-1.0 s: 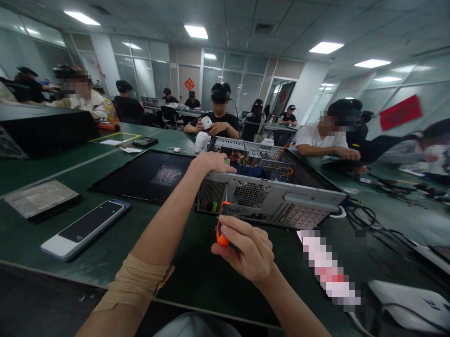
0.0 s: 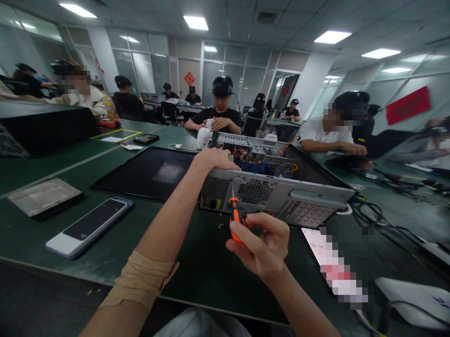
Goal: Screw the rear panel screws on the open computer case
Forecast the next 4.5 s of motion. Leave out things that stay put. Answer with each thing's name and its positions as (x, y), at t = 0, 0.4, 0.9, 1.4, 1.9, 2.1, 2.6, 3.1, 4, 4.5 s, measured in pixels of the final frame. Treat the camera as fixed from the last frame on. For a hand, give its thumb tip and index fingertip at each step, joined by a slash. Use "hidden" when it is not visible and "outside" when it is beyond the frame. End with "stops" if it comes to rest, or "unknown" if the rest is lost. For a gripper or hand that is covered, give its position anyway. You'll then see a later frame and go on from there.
orange and black screwdriver: (236, 213) (249, 210) (245, 210) (228, 216) (246, 210) (235, 214) (230, 214) (235, 213) (229, 215) (226, 215)
right hand: (233, 240)/(234, 226) (257, 230)/(263, 214) (254, 237)/(246, 221) (217, 245)/(227, 231) (255, 242)/(244, 220) (229, 252)/(226, 229) (226, 247)/(221, 227) (225, 238)/(240, 223) (217, 246)/(228, 226) (219, 244)/(217, 230)

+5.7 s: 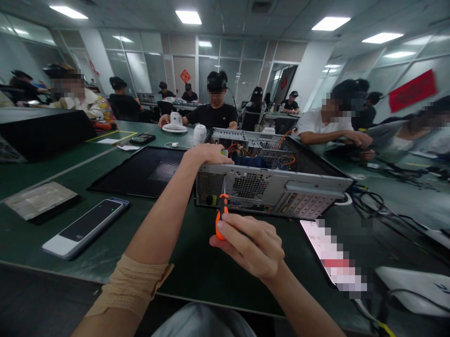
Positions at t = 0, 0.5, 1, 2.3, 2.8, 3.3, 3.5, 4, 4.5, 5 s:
orange and black screwdriver: (223, 208) (237, 206) (226, 210) (227, 205) (228, 207) (219, 207) (221, 207) (227, 203) (226, 205) (214, 211)
right hand: (216, 237)/(219, 228) (244, 235)/(232, 223) (217, 246)/(217, 224) (232, 237)/(219, 219) (221, 232)/(234, 216) (212, 239)/(214, 225) (218, 239)/(208, 228) (235, 235)/(223, 224) (224, 232)/(217, 226) (205, 240)/(206, 234)

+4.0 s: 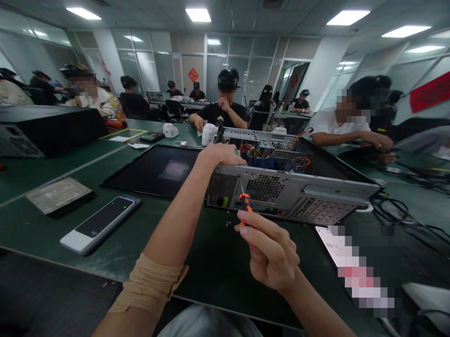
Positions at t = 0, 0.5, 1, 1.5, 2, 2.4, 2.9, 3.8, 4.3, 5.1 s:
orange and black screwdriver: (246, 208) (244, 209) (231, 214) (239, 210) (239, 216) (243, 217) (243, 215) (252, 211) (247, 212) (242, 210)
right hand: (255, 242)/(244, 231) (242, 239)/(236, 231) (222, 245)/(223, 239) (235, 246)/(230, 234) (226, 248)/(241, 235) (229, 248)/(249, 235) (236, 246)/(242, 227) (256, 245)/(245, 230) (240, 240)/(253, 228) (246, 244)/(234, 232)

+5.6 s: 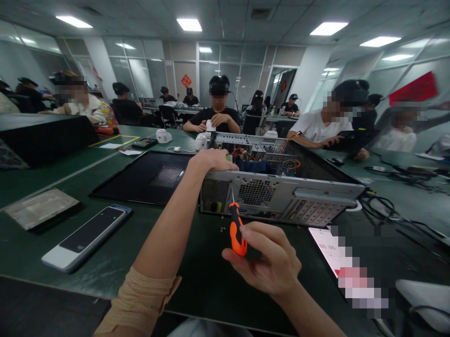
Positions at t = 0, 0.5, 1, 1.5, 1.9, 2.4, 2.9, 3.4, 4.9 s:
orange and black screwdriver: (236, 221) (232, 221) (230, 219) (227, 221) (226, 224) (226, 220) stops
right hand: (229, 250)/(237, 236) (226, 254)/(239, 243) (232, 252)/(215, 244) (220, 252)/(223, 243) (217, 251)/(226, 243) (222, 250)/(211, 242) (216, 253)/(216, 243) (228, 252)/(225, 237) (222, 253)/(223, 237)

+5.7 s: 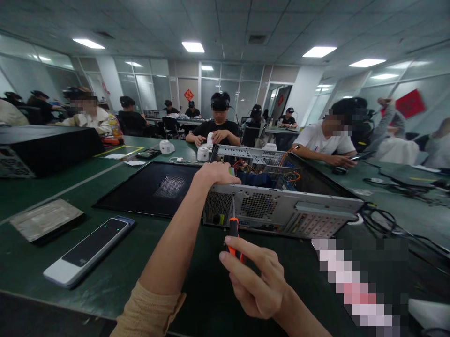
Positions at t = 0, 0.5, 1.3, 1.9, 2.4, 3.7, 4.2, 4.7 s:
orange and black screwdriver: (234, 232) (235, 232) (234, 232) (248, 235) (228, 234) (242, 234) (236, 232) (239, 234)
right hand: (240, 269)/(223, 255) (231, 275)/(226, 254) (235, 267)/(225, 252) (244, 264)/(262, 243) (220, 263)/(221, 254) (239, 267)/(243, 248) (234, 266)/(229, 252) (236, 270)/(233, 252)

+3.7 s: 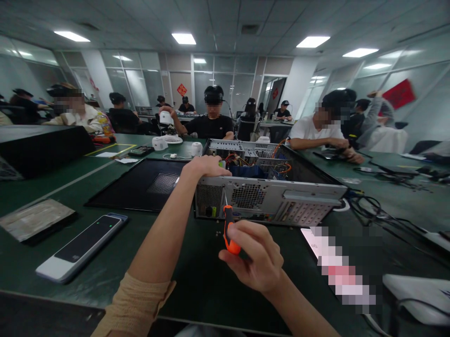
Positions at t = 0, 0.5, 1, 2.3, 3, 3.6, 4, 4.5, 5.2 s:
orange and black screwdriver: (229, 222) (224, 220) (228, 222) (230, 219) (230, 225) (232, 227) (233, 227) (239, 245) (257, 233)
left hand: (233, 174)/(221, 161) (233, 174)/(221, 162) (233, 174)/(221, 162) (233, 174)/(222, 162) (234, 174)/(222, 162) (233, 174)/(222, 162) (234, 174)/(222, 162) (234, 173)/(222, 162) (228, 161)/(222, 163)
right hand: (226, 252)/(229, 234) (223, 252)/(217, 239) (224, 255)/(221, 239) (233, 248)/(227, 230) (221, 230)/(225, 213) (227, 234)/(221, 218) (228, 234)/(222, 221) (234, 251)/(228, 235) (257, 243)/(259, 235)

